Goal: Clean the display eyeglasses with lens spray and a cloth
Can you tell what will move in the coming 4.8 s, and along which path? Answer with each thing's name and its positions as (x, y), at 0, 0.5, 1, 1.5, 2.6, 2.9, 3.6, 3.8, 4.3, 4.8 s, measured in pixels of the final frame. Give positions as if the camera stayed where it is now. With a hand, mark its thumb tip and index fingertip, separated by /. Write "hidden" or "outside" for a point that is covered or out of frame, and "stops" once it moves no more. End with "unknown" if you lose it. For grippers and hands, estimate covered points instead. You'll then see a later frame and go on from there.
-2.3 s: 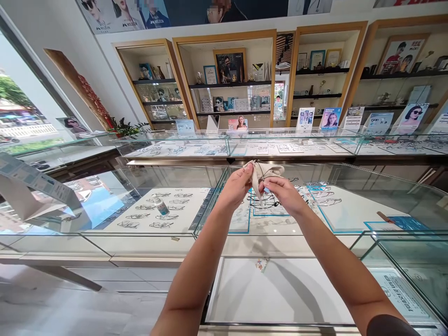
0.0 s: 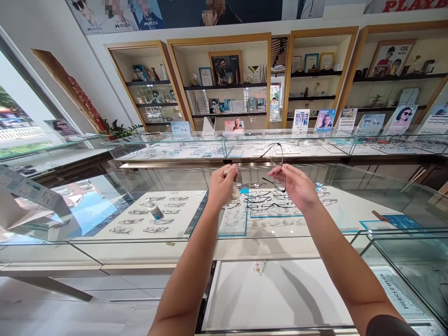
black half-rim eyeglasses: (276, 167) (261, 180) (265, 174) (261, 164) (261, 163) (261, 163) (257, 161) stops
beige cleaning cloth: (234, 191) (246, 181) (238, 179) (231, 177) (234, 180) (234, 179) (229, 175) stops
left hand: (238, 164)/(236, 179) (265, 191)/(258, 164) (261, 180)/(249, 164) (254, 170)/(238, 158) (256, 170)/(238, 157) (256, 169)/(239, 156) (248, 166)/(233, 157) (248, 167)/(232, 159) stops
right hand: (281, 168)/(276, 173) (273, 181)/(272, 194) (279, 175)/(278, 168) (278, 173)/(284, 159) (278, 170)/(283, 156) (278, 170)/(282, 156) (276, 173)/(280, 156) stops

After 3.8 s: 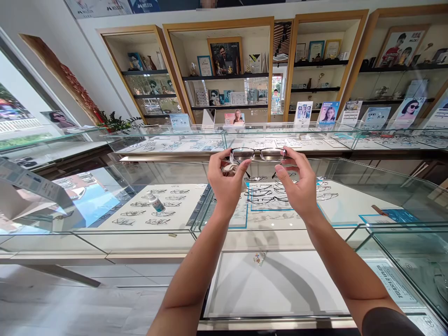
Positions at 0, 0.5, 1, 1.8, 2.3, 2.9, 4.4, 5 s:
black half-rim eyeglasses: (258, 154) (256, 156) (255, 156) (256, 154) (255, 156) (256, 157) (264, 168) (266, 170)
beige cleaning cloth: (230, 169) (229, 171) (228, 171) (230, 172) (232, 170) (232, 171) (242, 174) (246, 182)
left hand: (249, 160)/(232, 151) (253, 161)/(230, 151) (252, 161)/(229, 151) (250, 163)/(230, 151) (249, 161)/(232, 150) (251, 162)/(232, 151) (261, 172)/(251, 155) (266, 175)/(254, 152)
right hand: (278, 167)/(282, 147) (276, 167)/(280, 149) (277, 167)/(280, 148) (273, 169)/(282, 142) (271, 173)/(279, 146) (281, 162)/(281, 154) (278, 167)/(275, 167) (271, 173)/(270, 179)

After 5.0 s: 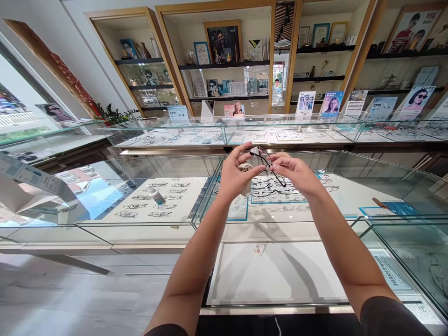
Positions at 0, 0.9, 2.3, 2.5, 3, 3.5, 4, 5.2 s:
black half-rim eyeglasses: (266, 162) (266, 151) (260, 168) (261, 170) (261, 170) (261, 170) hidden hidden
black round-frame eyeglasses: hidden hidden hidden hidden hidden (254, 160) (254, 142) (267, 161)
beige cleaning cloth: (246, 175) (255, 185) hidden hidden hidden hidden (241, 169) (252, 188)
left hand: (266, 168)/(253, 144) (272, 162)/(270, 165) (254, 172)/(255, 170) (256, 174)/(258, 171) (255, 170)/(255, 169) (254, 161)/(252, 160) (256, 143)/(255, 149) (272, 164)/(265, 170)
right hand: (271, 166)/(270, 171) (270, 160)/(266, 161) (288, 139)/(289, 155) (288, 139)/(289, 155) (289, 139)/(288, 154) (286, 142)/(286, 156) (291, 143)/(290, 158) (270, 165)/(272, 166)

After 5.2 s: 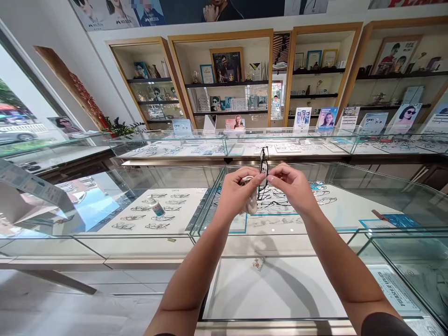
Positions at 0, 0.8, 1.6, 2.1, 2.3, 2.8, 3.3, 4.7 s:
black round-frame eyeglasses: (264, 174) (259, 179) (254, 174) (238, 161) (240, 162) (263, 172) (252, 183) (261, 181)
beige cleaning cloth: (250, 199) (241, 200) (242, 197) (237, 190) (239, 189) (251, 196) (238, 214) (192, 222)
left hand: (269, 177)/(262, 182) (262, 181)/(256, 188) (261, 177)/(256, 182) (243, 162)/(243, 167) (247, 164)/(246, 170) (267, 177)/(263, 182) (248, 196)/(252, 187) (169, 200)/(163, 200)
right hand: (267, 177)/(269, 178) (293, 163)/(290, 163) (272, 178)/(262, 175) (277, 174)/(276, 182) (275, 175)/(274, 180) (258, 187)/(257, 184) (252, 194)/(249, 190) (260, 192)/(254, 189)

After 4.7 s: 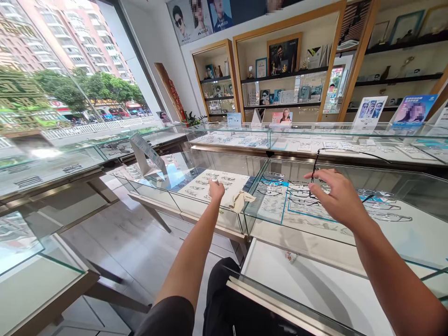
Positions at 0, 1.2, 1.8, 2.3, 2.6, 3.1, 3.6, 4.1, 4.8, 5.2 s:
black round-frame eyeglasses: (314, 173) (316, 174) (323, 170) (331, 164) (330, 160) (325, 163) (326, 162) (325, 163) (325, 165) (323, 168)
beige cleaning cloth: (242, 200) (242, 200) (242, 200) (242, 200) (242, 200) (242, 200) (242, 200) (243, 199) (243, 200) (271, 180)
small lens spray bottle: (216, 185) (295, 161) (305, 165) (307, 165) (259, 160) (219, 184) stops
left hand: (224, 177)/(220, 177) (285, 144)/(289, 175) (307, 156)/(298, 181) (305, 157)/(296, 182) (261, 161)/(261, 169) (223, 183)/(220, 182) (218, 185)/(208, 181) (234, 198)/(233, 197) (237, 187)/(235, 189) (262, 166)/(260, 170)
right hand: (312, 183)/(305, 180) (314, 182)/(303, 181) (320, 176)/(308, 175) (329, 168)/(318, 165) (330, 167)/(320, 163) (323, 170)/(312, 167) (326, 169)/(316, 165) (325, 170)/(315, 168) (324, 171)/(313, 170) (322, 175)/(310, 173)

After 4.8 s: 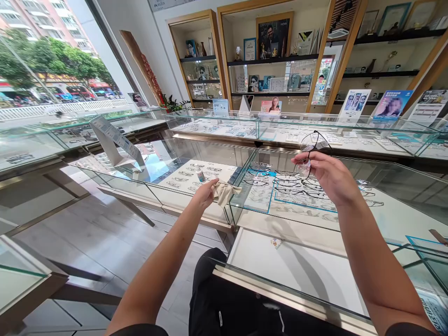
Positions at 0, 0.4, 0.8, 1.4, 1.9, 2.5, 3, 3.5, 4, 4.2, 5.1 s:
black round-frame eyeglasses: (311, 155) (308, 157) (313, 158) (305, 161) (303, 161) (305, 162) (305, 162) (305, 161) (301, 161) (301, 161) (304, 165)
beige cleaning cloth: (225, 192) (256, 169) (292, 158) (292, 150) (295, 155) (300, 157) (302, 158) (313, 152) (307, 155) (305, 154) (310, 152)
left hand: (221, 178)/(219, 181) (246, 156)/(244, 160) (288, 133)/(283, 146) (287, 148)/(281, 153) (294, 150)/(285, 156) (292, 141)/(291, 156) (306, 150)/(298, 160) (309, 153)/(304, 157) (306, 149)/(295, 154) (300, 146)/(295, 153) (309, 155)/(299, 167)
right hand: (309, 161)/(298, 160) (307, 165)/(296, 163) (313, 164)/(301, 162) (306, 168)/(294, 165) (305, 169)/(296, 170) (305, 163)/(298, 170) (306, 167)/(301, 173) (306, 163)/(304, 174) (301, 162)/(293, 172) (303, 162)/(294, 172) (303, 164)/(302, 179)

